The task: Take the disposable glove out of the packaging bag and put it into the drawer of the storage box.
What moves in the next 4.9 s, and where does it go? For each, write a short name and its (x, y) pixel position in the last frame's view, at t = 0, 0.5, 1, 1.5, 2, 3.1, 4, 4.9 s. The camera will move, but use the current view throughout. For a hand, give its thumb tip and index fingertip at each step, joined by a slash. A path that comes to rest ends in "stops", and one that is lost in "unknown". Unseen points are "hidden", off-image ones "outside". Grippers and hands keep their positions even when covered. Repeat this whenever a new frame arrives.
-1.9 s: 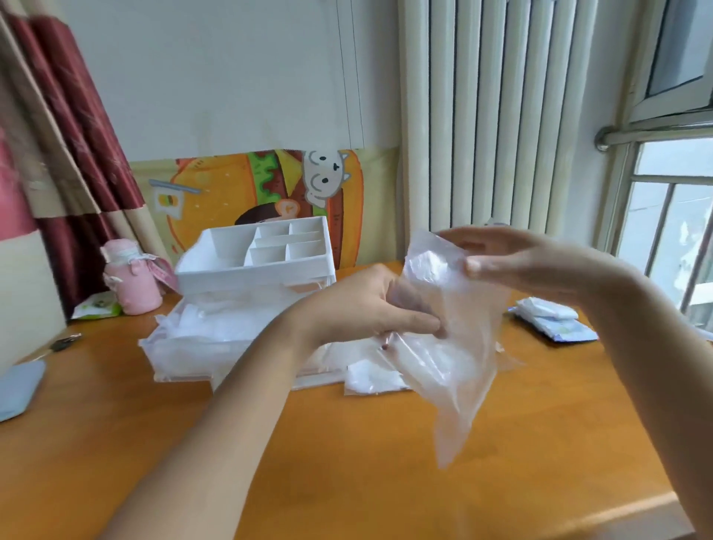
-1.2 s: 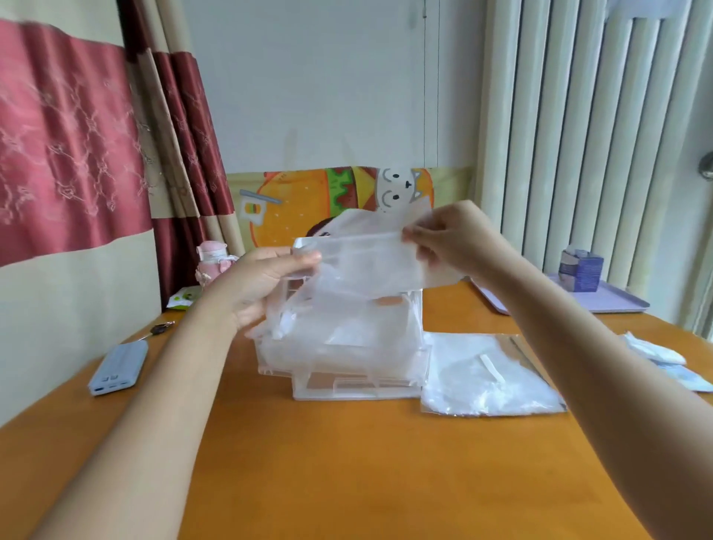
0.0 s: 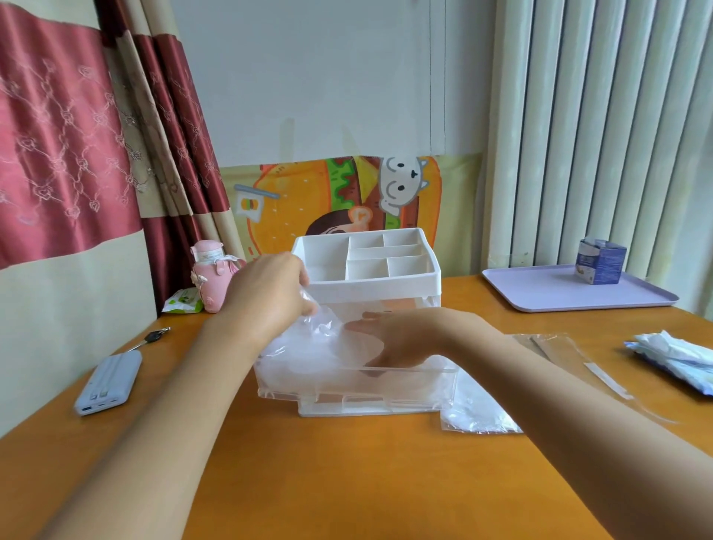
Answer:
clear disposable plastic glove: (329, 345) (358, 348) (366, 351) (353, 345) (353, 345) (353, 345) (353, 345) hidden
clear disposable plastic glove: hidden hidden hidden hidden hidden (613, 355) (615, 379) (420, 305)
clear packaging bag of gloves: (490, 399) (490, 399) (490, 399) (490, 399) (528, 378) (515, 379) (512, 386) (512, 386)
left hand: (317, 306)/(308, 284) (344, 356)/(335, 350) (346, 360)/(342, 319) (566, 347)/(531, 377) (540, 399)/(520, 378) (521, 391)/(482, 365) (602, 381)/(601, 388) (374, 296)/(386, 308)
right hand: (355, 369)/(338, 324) (356, 365)/(352, 326) (388, 358)/(370, 314) (554, 293)/(582, 316) (611, 395)/(586, 382) (661, 316)/(654, 318) (685, 347)/(661, 346) (444, 194)/(457, 207)

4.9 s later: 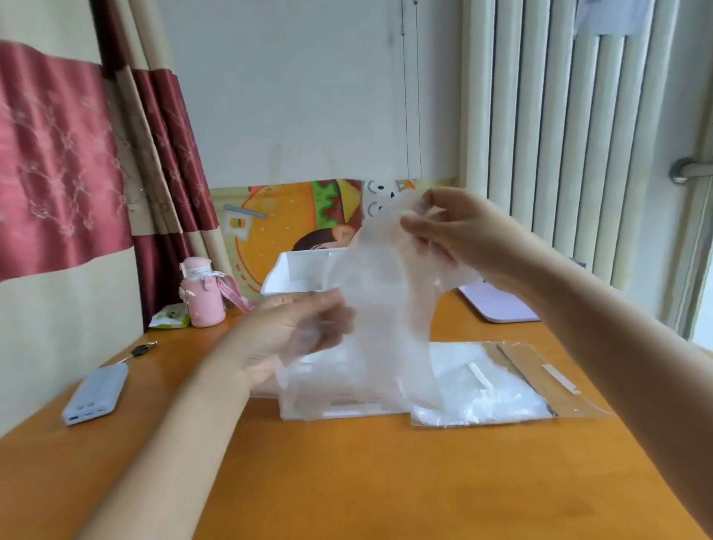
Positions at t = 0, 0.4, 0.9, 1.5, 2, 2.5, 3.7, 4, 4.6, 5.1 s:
clear disposable plastic glove: (379, 306) (328, 282) (327, 334) (343, 343) (335, 349) (328, 354) (300, 353) stops
clear packaging bag of gloves: (485, 384) (485, 384) (485, 384) (485, 384) (485, 384) (485, 384) (485, 384) (496, 368) (492, 366) (499, 365)
left hand: (340, 298)/(350, 309) (273, 254)/(271, 267) (270, 285)/(261, 269) (334, 364)/(338, 327) (323, 362)/(339, 333) (295, 361)/(327, 336) (506, 395)/(495, 388) (486, 389)/(458, 367) (484, 389)/(458, 366) (489, 388)/(458, 361)
right hand: (397, 214)/(409, 225) (379, 234)/(369, 251) (375, 296)/(386, 303) (372, 305)/(369, 296) (331, 366)/(340, 341) (332, 376)/(342, 333) (547, 358)/(553, 370) (537, 395)/(522, 378) (528, 377)/(530, 382) (546, 378)/(540, 372)

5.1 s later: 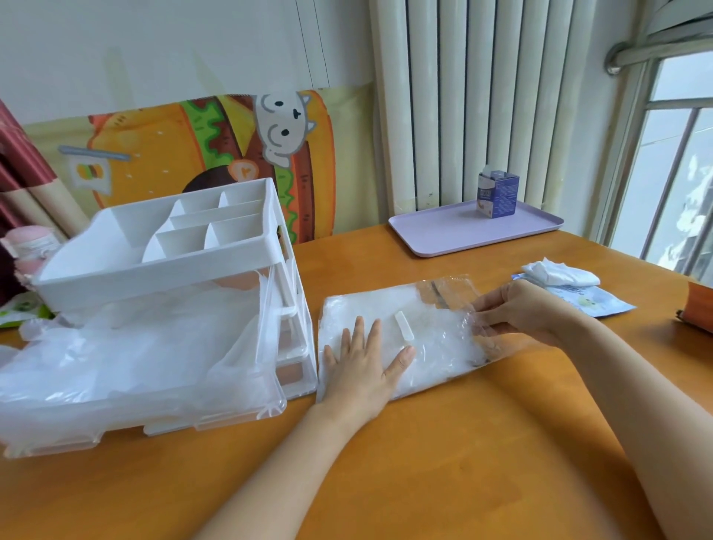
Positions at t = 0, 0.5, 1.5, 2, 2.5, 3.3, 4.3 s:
clear disposable plastic glove: (466, 332) (493, 313) (505, 326) (503, 325) (514, 331) (518, 308) (463, 347)
clear packaging bag of gloves: (407, 334) (414, 336) (412, 347) (411, 347) (413, 346) (404, 339) (406, 354)
left hand: (409, 348)/(377, 317) (400, 352)/(362, 322) (487, 300)/(489, 296) (454, 307)/(484, 297) (506, 327)/(501, 321) (465, 335)/(471, 336) (463, 210)/(400, 246)
right hand: (475, 323)/(468, 317) (522, 279)/(518, 272) (501, 302)/(495, 298) (500, 294)/(505, 296) (489, 301)/(519, 303) (519, 259)/(526, 272) (544, 243)/(504, 212)

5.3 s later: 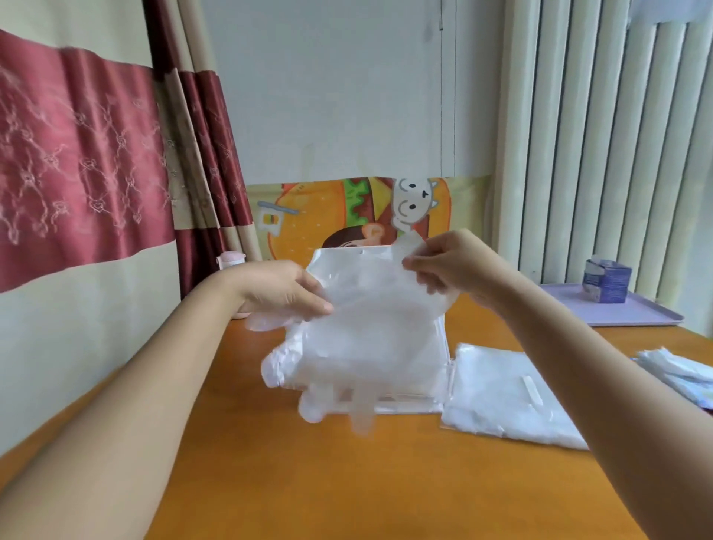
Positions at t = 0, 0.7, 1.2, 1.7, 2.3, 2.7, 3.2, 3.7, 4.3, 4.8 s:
clear disposable plastic glove: (362, 323) (375, 336) (362, 348) (358, 351) (371, 352) (387, 344) stops
clear disposable plastic glove: hidden hidden hidden hidden hidden hidden hidden (628, 411) (614, 396) (597, 322)
left hand: (336, 313)/(326, 318) (374, 329)/(358, 331) (371, 347)/(381, 329) (329, 358)/(347, 320) (341, 363)/(352, 325) (466, 284)/(447, 302) (576, 420)/(566, 413) (576, 425)/(548, 391) (573, 424)/(548, 395) (563, 342)/(589, 374)
right hand: (406, 262)/(413, 275) (412, 318)/(426, 319) (389, 337)/(376, 333) (371, 370)/(378, 330) (401, 366)/(396, 329) (472, 278)/(502, 306) (630, 384)/(660, 404) (614, 383)/(611, 385) (616, 368)/(614, 375) (626, 267)/(618, 280)

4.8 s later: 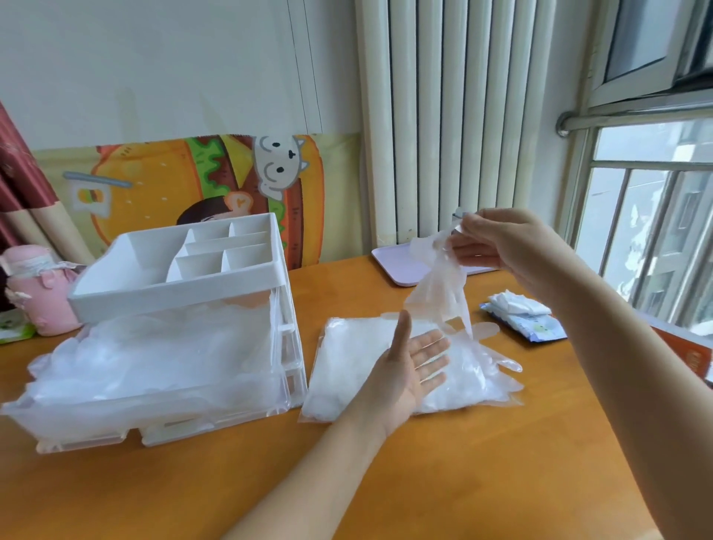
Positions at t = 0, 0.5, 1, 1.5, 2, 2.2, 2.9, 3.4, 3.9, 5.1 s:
clear disposable plastic glove: (440, 284) (469, 364) (345, 429) (185, 383) (146, 334) (172, 343) (211, 353) (199, 356) (185, 351) (162, 353)
left hand: (410, 311)/(443, 335) (440, 309)/(441, 326) (397, 272)/(369, 316) (184, 297)/(187, 301) (72, 300)/(84, 308) (102, 302)/(90, 317) (200, 358)/(208, 353) (177, 384)/(217, 324) (183, 352)/(172, 313) (429, 383)/(416, 391)
right hand: (462, 221)/(455, 236) (528, 313)/(527, 325) (356, 334)/(362, 293) (229, 363)/(255, 329) (206, 243)/(214, 261) (211, 275)/(229, 286) (212, 297)/(240, 287) (204, 360)/(208, 351) (176, 377)/(212, 340) (460, 312)/(485, 324)

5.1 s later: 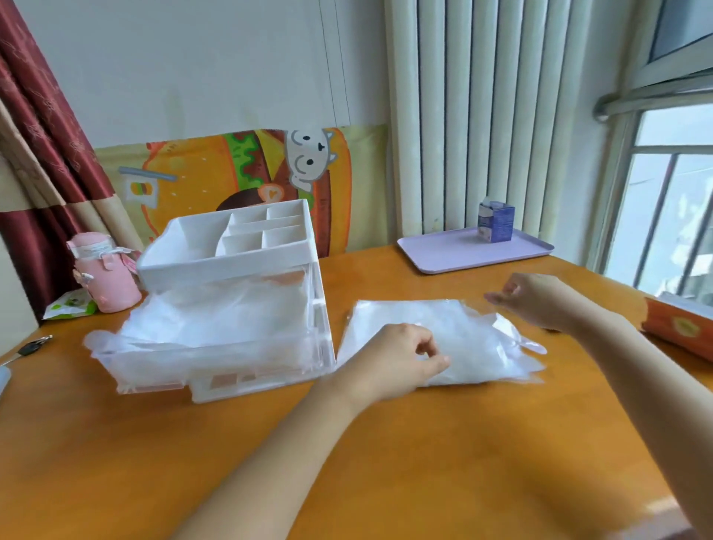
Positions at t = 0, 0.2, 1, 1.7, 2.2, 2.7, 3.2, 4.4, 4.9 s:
clear disposable plastic glove: hidden hidden (491, 281) (472, 316) (365, 395) (238, 328) (218, 312) (238, 313) (230, 321)
clear packaging bag of gloves: (429, 334) (429, 334) (423, 334) (420, 347) stops
left hand: (449, 355)/(437, 363) (442, 358)/(435, 346) (452, 320)/(446, 325) (437, 292)/(442, 291) (402, 311)/(420, 319) (194, 300)/(205, 300) (184, 269)/(158, 267) (241, 338)/(240, 287) (196, 344)/(219, 291)
right hand: (482, 293)/(507, 306) (487, 333)/(519, 322) (512, 247)/(495, 256) (520, 249)/(492, 285) (407, 283)/(361, 253) (251, 243)/(271, 258) (277, 256)/(291, 269) (245, 320)/(250, 307) (238, 346)/(258, 306)

